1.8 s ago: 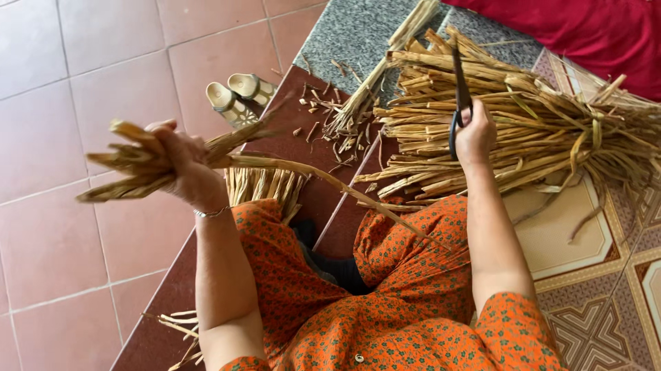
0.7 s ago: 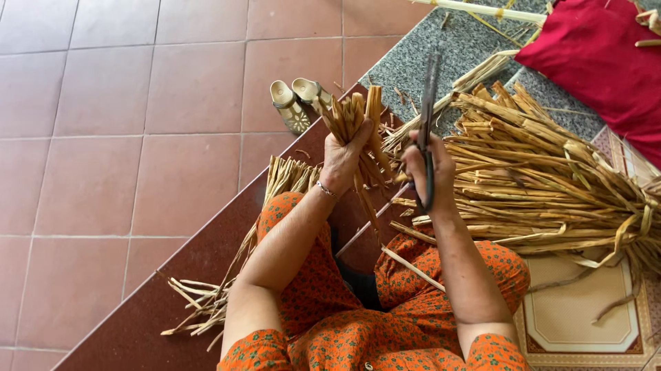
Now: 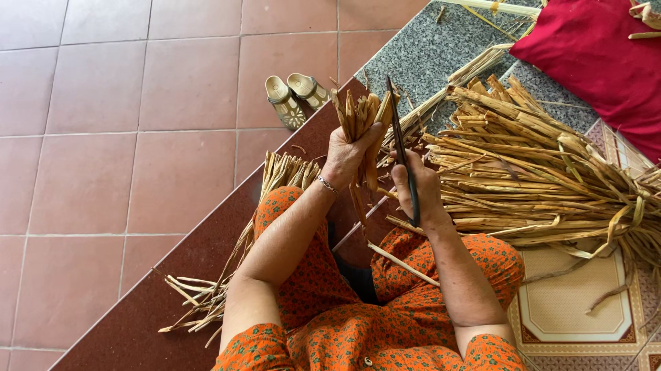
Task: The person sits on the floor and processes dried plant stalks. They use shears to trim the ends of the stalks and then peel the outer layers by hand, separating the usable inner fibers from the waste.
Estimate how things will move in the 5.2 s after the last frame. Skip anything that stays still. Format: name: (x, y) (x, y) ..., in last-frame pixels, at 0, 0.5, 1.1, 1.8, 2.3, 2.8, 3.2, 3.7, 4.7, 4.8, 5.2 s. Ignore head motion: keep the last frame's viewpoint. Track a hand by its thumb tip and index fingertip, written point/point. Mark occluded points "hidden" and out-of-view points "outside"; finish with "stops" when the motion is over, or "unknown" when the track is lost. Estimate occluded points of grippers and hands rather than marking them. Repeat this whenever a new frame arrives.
black-handled shears: (402, 155) (404, 155) (484, 161) (538, 170) stops
handful of dried stalks: (365, 142) (365, 143) (312, 119) (333, 129) (346, 131) (529, 178) (488, 194) (444, 188) stops
single dried stalk: hidden hidden hidden hidden hidden hidden hidden (451, 159) (432, 154) (426, 161) (442, 160)
left hand: (377, 127)/(379, 126) (378, 130)/(381, 131) (310, 83)/(309, 79) (332, 89)/(342, 90) (295, 77)/(316, 81) (394, 147)/(401, 148) (404, 178)/(407, 178) (405, 179)/(412, 156) (380, 159)/(382, 147) (373, 144)/(375, 135) (388, 169)/(389, 164)
right hand: (397, 167)/(395, 155) (404, 170)/(396, 154) (466, 171)/(489, 163) (380, 171)/(388, 144) (364, 192)/(363, 153) (554, 220)/(579, 184) (449, 191)/(454, 183) (461, 171)/(460, 160) (430, 151)/(429, 146) (421, 166)/(423, 155) (444, 156)/(440, 154)

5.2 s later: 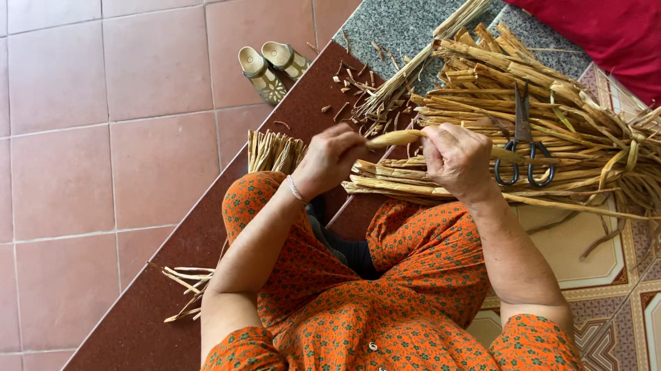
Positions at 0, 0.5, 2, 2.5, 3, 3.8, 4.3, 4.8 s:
single dried stalk: (423, 135) (415, 143) (401, 139) (434, 134) (418, 136) (411, 137) (406, 138) (425, 114)
left hand: (367, 150)/(367, 144) (366, 135)/(367, 117) (379, 140)/(381, 131) (342, 120)/(350, 85) (374, 137)/(375, 132) (388, 149)/(386, 147) (394, 154)/(398, 130) (383, 135)/(387, 121)
right hand: (426, 130)/(422, 128) (415, 141)/(413, 142) (389, 140)/(393, 125) (426, 142)/(427, 127) (424, 134)/(425, 132) (415, 133)/(415, 126) (404, 133)/(404, 126) (410, 113)/(414, 109)

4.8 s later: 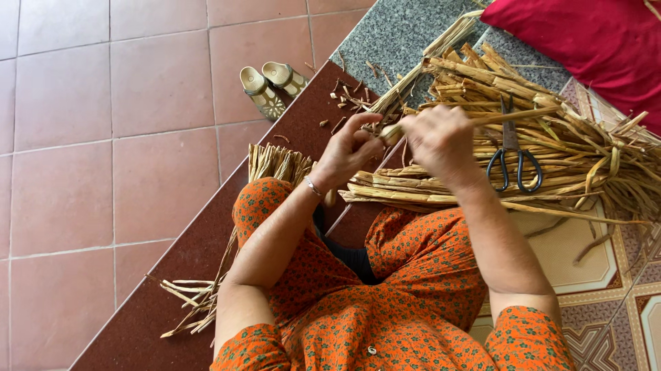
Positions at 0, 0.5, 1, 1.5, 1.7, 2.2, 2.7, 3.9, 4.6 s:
single dried stalk: (413, 126) (404, 119) (454, 118) (350, 97) (164, 142) (241, 228) hidden hidden hidden
single dried stalk: hidden hidden hidden hidden hidden hidden (395, 145) (405, 162) (413, 149)
left hand: (375, 146)/(378, 133) (377, 147)/(388, 141) (397, 163)/(408, 172) (351, 148)/(355, 142) (250, 141)/(241, 132) (254, 185)/(270, 179) (285, 151)/(291, 149) (353, 150)/(359, 131) (362, 156)/(366, 152)
right hand: (400, 124)/(403, 121) (444, 89)/(416, 86) (512, 55)/(501, 56) (441, 42)/(431, 48) (374, 126)/(374, 122) (392, 184)/(393, 175) (397, 151)/(401, 142) (406, 164)/(407, 155) (416, 149)/(414, 137)

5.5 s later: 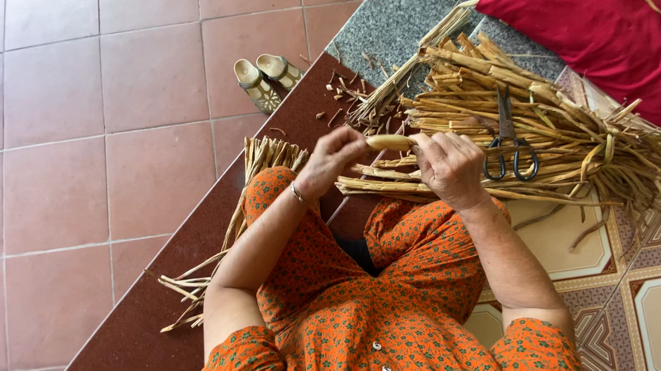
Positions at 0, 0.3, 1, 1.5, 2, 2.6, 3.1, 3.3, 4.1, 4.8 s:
single dried stalk: (413, 142) (402, 154) (401, 146) (393, 152) (386, 156) (408, 133) (411, 146) (408, 147) (408, 154) (411, 154)
left hand: (363, 146)/(366, 148) (359, 138)/(361, 128) (371, 158)/(374, 144) (382, 171)/(387, 140) (381, 163)/(376, 150) (318, 132)/(322, 105) (361, 146)/(362, 121) (360, 145)/(359, 134) (363, 144)/(359, 138) (372, 159)/(370, 154)
right hand: (414, 142)/(415, 133) (402, 154)/(406, 151) (408, 142)/(408, 138) (400, 149)/(400, 140) (388, 151)/(392, 151) (414, 147)/(417, 126) (412, 160)/(411, 137) (418, 154)/(419, 144) (418, 153)/(415, 150) (419, 152)/(416, 149)

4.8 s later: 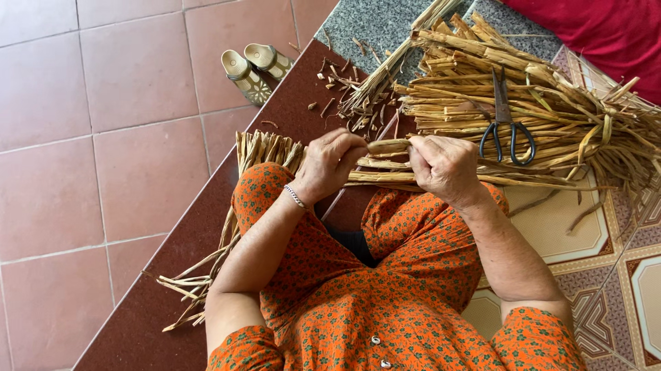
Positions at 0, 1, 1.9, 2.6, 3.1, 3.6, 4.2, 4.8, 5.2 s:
single dried stalk: (405, 145) (384, 153) (383, 171) (333, 207) (354, 187) (360, 188) (359, 186) (364, 185) (349, 167)
single dried stalk: hidden hidden hidden hidden (381, 143) (372, 155) (363, 150) (364, 137) (333, 137)
left hand: (366, 152)/(364, 147) (377, 155)/(377, 146) (307, 100)/(320, 94) (292, 97)/(298, 100) (312, 113)/(323, 103) (338, 118)/(346, 112) (344, 125)/(348, 121) (349, 128)/(362, 121) (303, 99)/(318, 100)
right hand: (413, 143)/(410, 141) (387, 148)/(395, 157) (388, 174)/(386, 165) (378, 183)/(379, 183) (387, 150)/(393, 150) (382, 155)/(374, 157) (371, 155)/(366, 161) (362, 139)/(360, 145) (338, 143)/(337, 152)

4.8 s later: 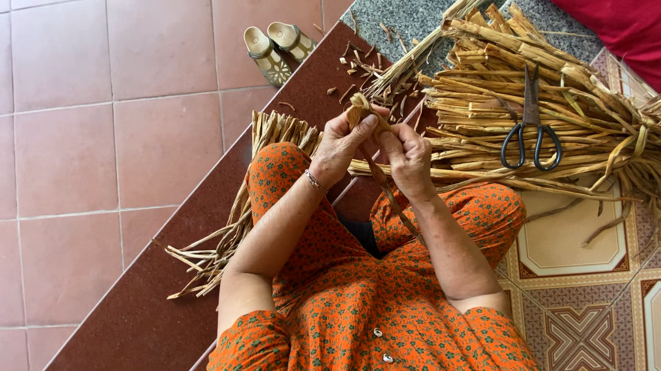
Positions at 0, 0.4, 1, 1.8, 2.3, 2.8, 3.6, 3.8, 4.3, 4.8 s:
single dried stalk: (380, 179) (366, 159) (339, 155) (314, 203) (314, 206) (341, 212) (334, 215) stops
single dried stalk: (384, 130) (352, 127) (336, 136) (296, 171) (313, 162) (349, 176) (333, 173) (332, 176) (337, 174) (339, 176)
single dried stalk: hidden hidden hidden (420, 170) (433, 159) (450, 149) (445, 165) (466, 142) (441, 174) (466, 165)
left hand: (370, 119)/(384, 113) (325, 85)/(340, 87) (281, 36)/(288, 49) (256, 53)/(256, 74) (340, 100)/(338, 94) (375, 128)/(388, 118) (378, 113)/(376, 113) (380, 123)/(375, 127) (389, 129)/(388, 124) (394, 134)/(394, 128)
right hand: (382, 132)/(379, 137) (356, 134)/(354, 143) (342, 149)/(335, 160) (380, 178)/(382, 171) (396, 157)/(407, 149) (402, 139)/(417, 129) (436, 158)/(436, 162) (448, 148)/(455, 141) (437, 165)/(434, 171) (438, 153)/(438, 156)

